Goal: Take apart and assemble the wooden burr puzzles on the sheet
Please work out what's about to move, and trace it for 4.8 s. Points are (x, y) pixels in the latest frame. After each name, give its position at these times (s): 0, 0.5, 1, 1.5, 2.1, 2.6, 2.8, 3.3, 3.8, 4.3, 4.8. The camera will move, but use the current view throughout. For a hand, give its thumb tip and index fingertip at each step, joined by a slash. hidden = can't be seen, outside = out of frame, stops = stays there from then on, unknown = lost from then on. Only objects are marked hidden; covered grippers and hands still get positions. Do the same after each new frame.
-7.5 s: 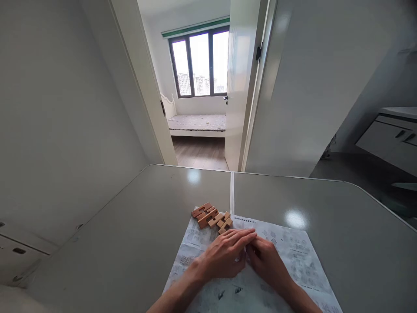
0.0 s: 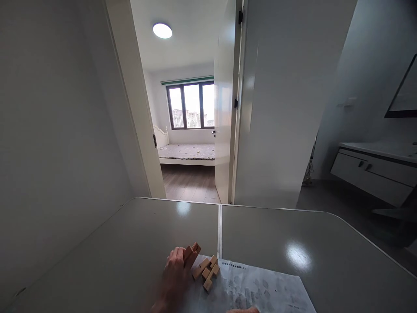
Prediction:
dark notched wooden puzzle piece: (186, 254) (195, 262) (206, 271) (221, 284) (220, 279) (219, 276) (219, 276) (225, 275) (227, 281) (233, 280) (221, 270)
slotted wooden puzzle piece: (192, 255) (215, 261) (228, 301) (249, 291) (246, 290) (239, 278) (239, 278) (242, 271) (242, 273) (235, 284) (230, 267)
light notched wooden puzzle piece: (195, 254) (220, 263) (234, 306) (253, 297) (249, 297) (240, 285) (240, 286) (245, 286) (246, 288) (245, 305) (239, 283)
left hand: (194, 251)/(190, 261) (212, 266)/(211, 273) (238, 303)/(234, 303) (232, 278)/(240, 275) unknown

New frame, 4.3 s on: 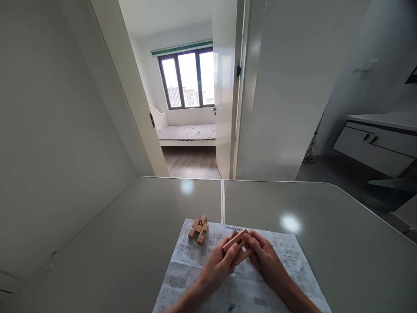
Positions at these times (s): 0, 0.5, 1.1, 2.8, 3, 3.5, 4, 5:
dark notched wooden puzzle piece: (233, 237) (222, 231) (218, 231) (228, 235) stops
slotted wooden puzzle piece: (235, 241) (230, 228) (226, 227) (234, 234) stops
light notched wooden puzzle piece: (243, 255) (238, 240) (239, 235) (242, 240) stops
left hand: (238, 241)/(244, 242) (225, 233)/(231, 238) (227, 231)/(227, 223) (236, 243)/(235, 227) stops

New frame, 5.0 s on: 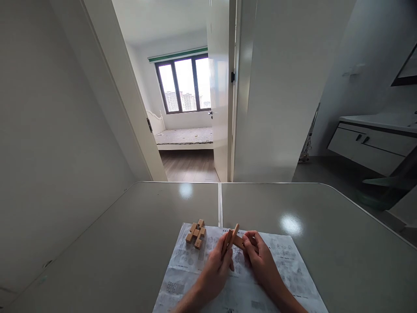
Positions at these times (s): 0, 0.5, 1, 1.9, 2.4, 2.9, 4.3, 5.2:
light notched wooden puzzle piece: (240, 243) (241, 242) (240, 243) (240, 236) (242, 238) (243, 238) (237, 233) (234, 236)
right hand: (243, 236)/(242, 242) (244, 236)/(242, 241) (242, 237)/(241, 240) (250, 238)/(236, 227) (252, 241)/(234, 230) (252, 241)/(235, 231) (243, 237)/(234, 231) (244, 239)/(233, 230)

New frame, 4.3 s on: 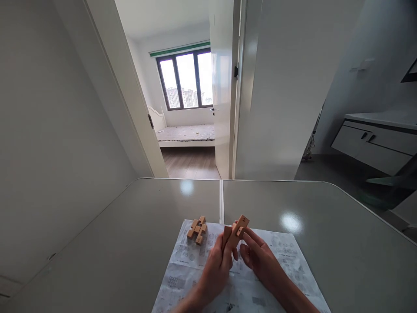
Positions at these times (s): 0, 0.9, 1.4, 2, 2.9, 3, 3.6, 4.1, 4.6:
dark notched wooden puzzle piece: (226, 237) (223, 241) (225, 243) (226, 244) (222, 241) (219, 240) stops
slotted wooden puzzle piece: (237, 232) (240, 238) (238, 243) (238, 243) (236, 239) stops
light notched wooden puzzle piece: (238, 230) (235, 233) (245, 249) (249, 252) (243, 248) (241, 247) (240, 244) stops
left hand: (232, 241)/(238, 241) (242, 250)/(234, 233) (243, 253)/(238, 239) (244, 253)/(241, 235) (234, 243)/(232, 236) (232, 239)/(231, 238) (231, 237)/(231, 238) (241, 252)/(231, 238) (238, 248)/(233, 238)
right hand: (244, 234)/(235, 228) (246, 236)/(234, 227) (247, 232)/(230, 230) (245, 233)/(233, 238) (241, 235)/(234, 235) stops

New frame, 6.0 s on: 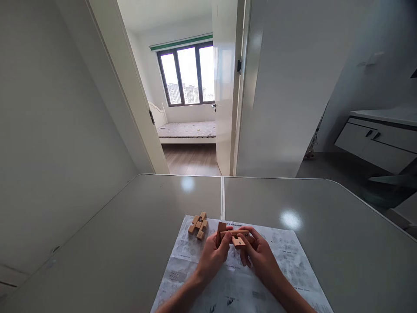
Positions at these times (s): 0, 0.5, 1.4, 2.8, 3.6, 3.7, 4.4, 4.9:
dark notched wooden puzzle piece: (221, 232) (221, 232) (221, 235) (221, 234) (226, 240) (226, 240) (230, 245) (229, 242)
slotted wooden puzzle piece: (235, 234) (235, 234) (235, 235) (237, 232) (234, 241) (233, 245) (233, 254) (232, 250)
light notched wooden puzzle piece: (238, 242) (238, 243) (239, 242) (243, 238) (247, 237) (246, 241) (245, 245) (244, 240)
left hand: (232, 231)/(238, 231) (232, 232)/(237, 231) (239, 249)/(236, 228) (232, 236)/(232, 229) unknown
right hand: (240, 234)/(236, 235) (240, 234)/(237, 235) (240, 234)/(237, 234) (241, 232)/(238, 232) (243, 236)/(235, 228) (243, 238)/(233, 229) (242, 246)/(239, 246) (243, 243)/(235, 241)

